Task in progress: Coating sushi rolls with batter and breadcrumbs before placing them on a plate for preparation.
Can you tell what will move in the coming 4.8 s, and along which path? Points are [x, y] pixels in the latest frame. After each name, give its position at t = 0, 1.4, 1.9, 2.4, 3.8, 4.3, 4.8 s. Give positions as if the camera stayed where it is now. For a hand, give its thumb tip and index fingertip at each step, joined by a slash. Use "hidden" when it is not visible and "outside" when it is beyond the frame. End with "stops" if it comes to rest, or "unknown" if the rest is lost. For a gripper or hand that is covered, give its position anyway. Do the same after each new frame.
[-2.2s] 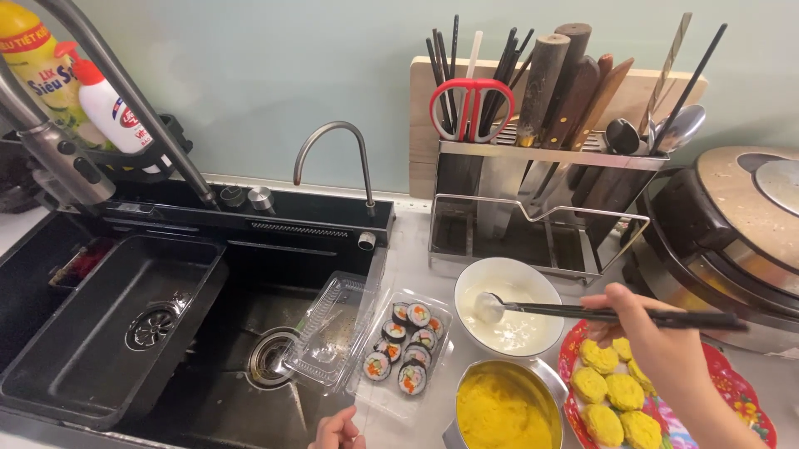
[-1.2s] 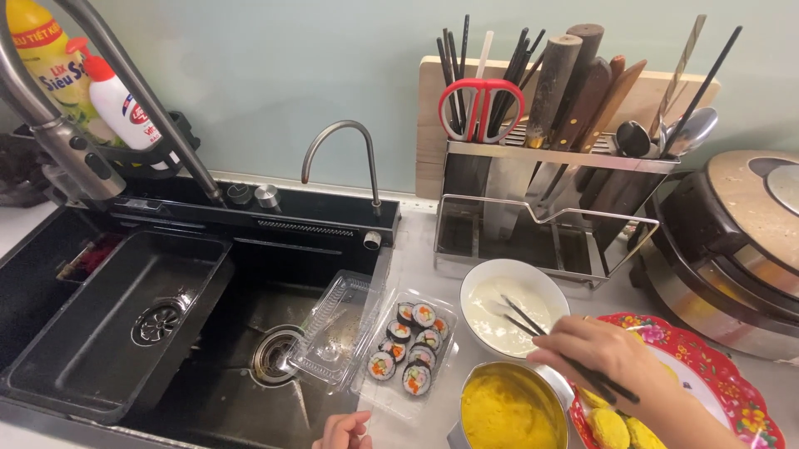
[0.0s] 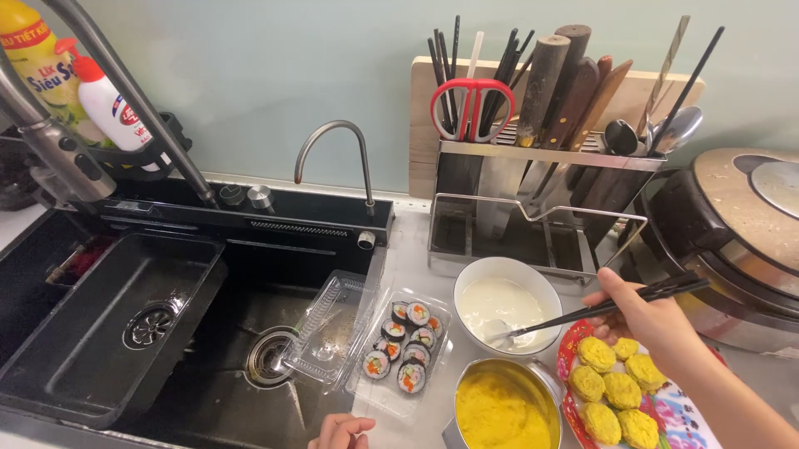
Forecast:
pair of black chopsticks: [605, 308] [596, 322] [629, 302] [655, 316] [527, 246] stops
coated sushi roll slice: [497, 332] [485, 320] [511, 278] [521, 301] [502, 399] stops
right hand: [603, 272]/[586, 305] [623, 293]/[596, 314] [668, 277]/[637, 295] [692, 285]/[651, 309] [513, 251]/[529, 265] [498, 432]/[490, 438] [485, 431]/[478, 416]

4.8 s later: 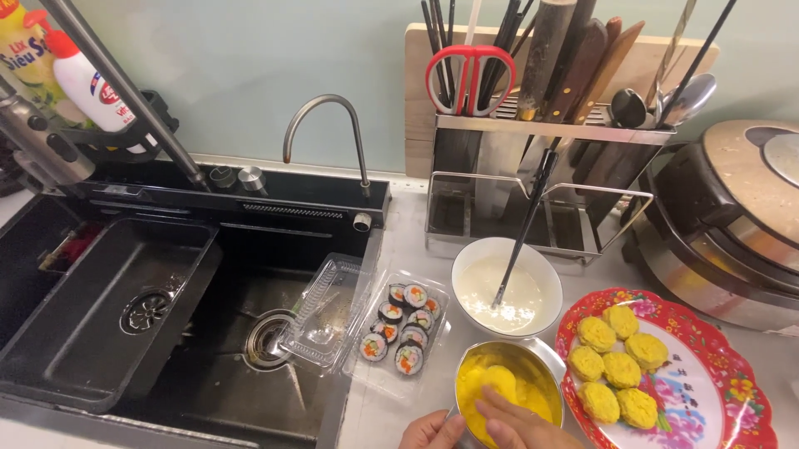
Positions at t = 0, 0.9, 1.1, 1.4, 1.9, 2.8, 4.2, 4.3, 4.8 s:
coated sushi roll slice: [498, 382] hidden hidden hidden hidden [488, 392] [494, 388] [484, 394] [487, 392]
right hand: [480, 418]/[474, 401] [500, 432]/[531, 448] [491, 440]/outside [503, 428]/[515, 410] [484, 426]/[479, 363] [500, 379]/[494, 355] [488, 396]/[483, 362] [484, 397]/[480, 363] [480, 428]/[472, 377]

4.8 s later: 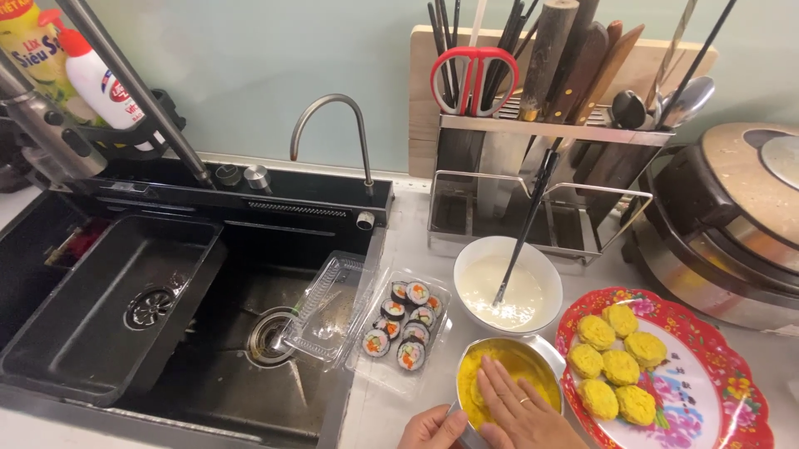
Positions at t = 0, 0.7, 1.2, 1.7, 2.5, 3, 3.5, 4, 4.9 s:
right hand: [481, 422]/[474, 374] [479, 408]/[482, 355] [468, 405]/[479, 356] [475, 410]/[470, 365] [471, 413]/[466, 367] [470, 408]/[474, 370] [491, 376]/[484, 354] [483, 422]/[485, 366] [479, 418]/[479, 388]

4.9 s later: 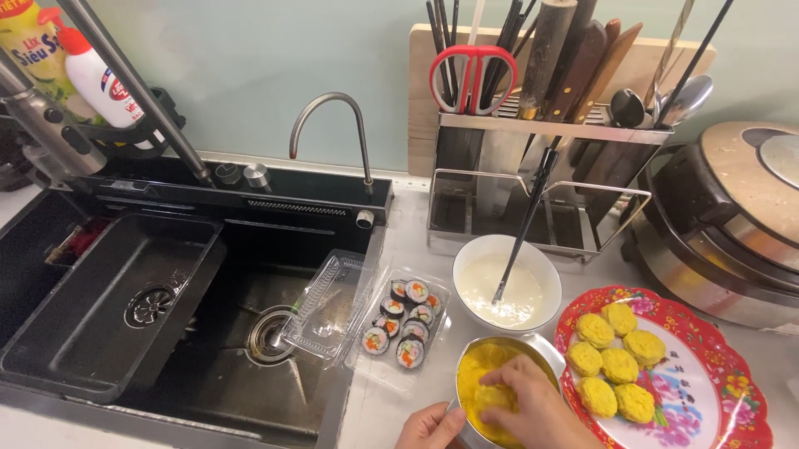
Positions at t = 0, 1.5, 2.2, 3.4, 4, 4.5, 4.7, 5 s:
coated sushi roll slice: [496, 398] [489, 383] [516, 366] [522, 381] [518, 388] [528, 374] [505, 378] [506, 381]
left hand: [466, 404]/[480, 417] [467, 405]/[483, 415] [468, 404]/[478, 417] [452, 425]/[441, 379] [525, 422]/[497, 355] [510, 395]/[476, 357] [483, 359]/[513, 361] [488, 359]/[510, 357]
right hand: [481, 414]/[481, 385] [479, 405]/[485, 358] [552, 343]/[495, 343] [573, 342]/[498, 348] [572, 348]/[501, 349] [582, 347]/[516, 343] [515, 388]/[496, 355] [544, 384]/[525, 337]

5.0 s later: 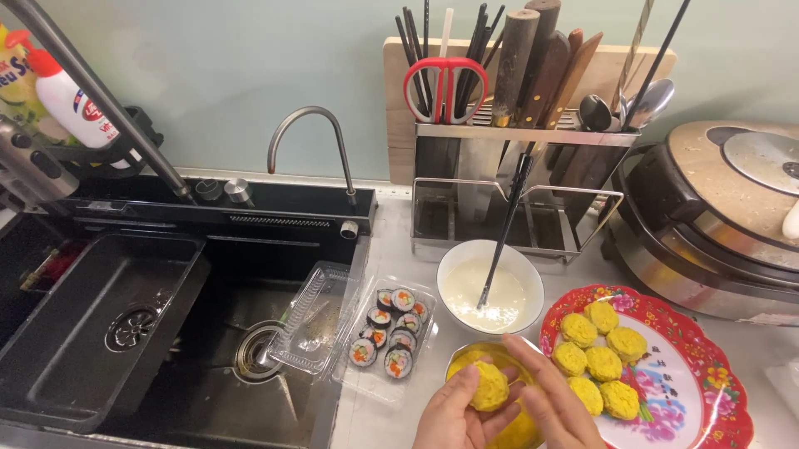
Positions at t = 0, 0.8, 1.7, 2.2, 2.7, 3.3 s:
coated sushi roll slice: [487, 387] [489, 394] [489, 387] [518, 381] [552, 374] [650, 379]
left hand: [468, 365]/[490, 362] [469, 363]/[492, 365] [418, 364]/[438, 344] [381, 378]/[410, 360] [334, 386]/[371, 373] [342, 380]/[378, 373]
right hand: [520, 387]/[502, 341] [500, 427]/[511, 354] [492, 404]/[490, 381] [474, 416]/[467, 391] [550, 374]/[538, 361] [670, 357]/[657, 363]

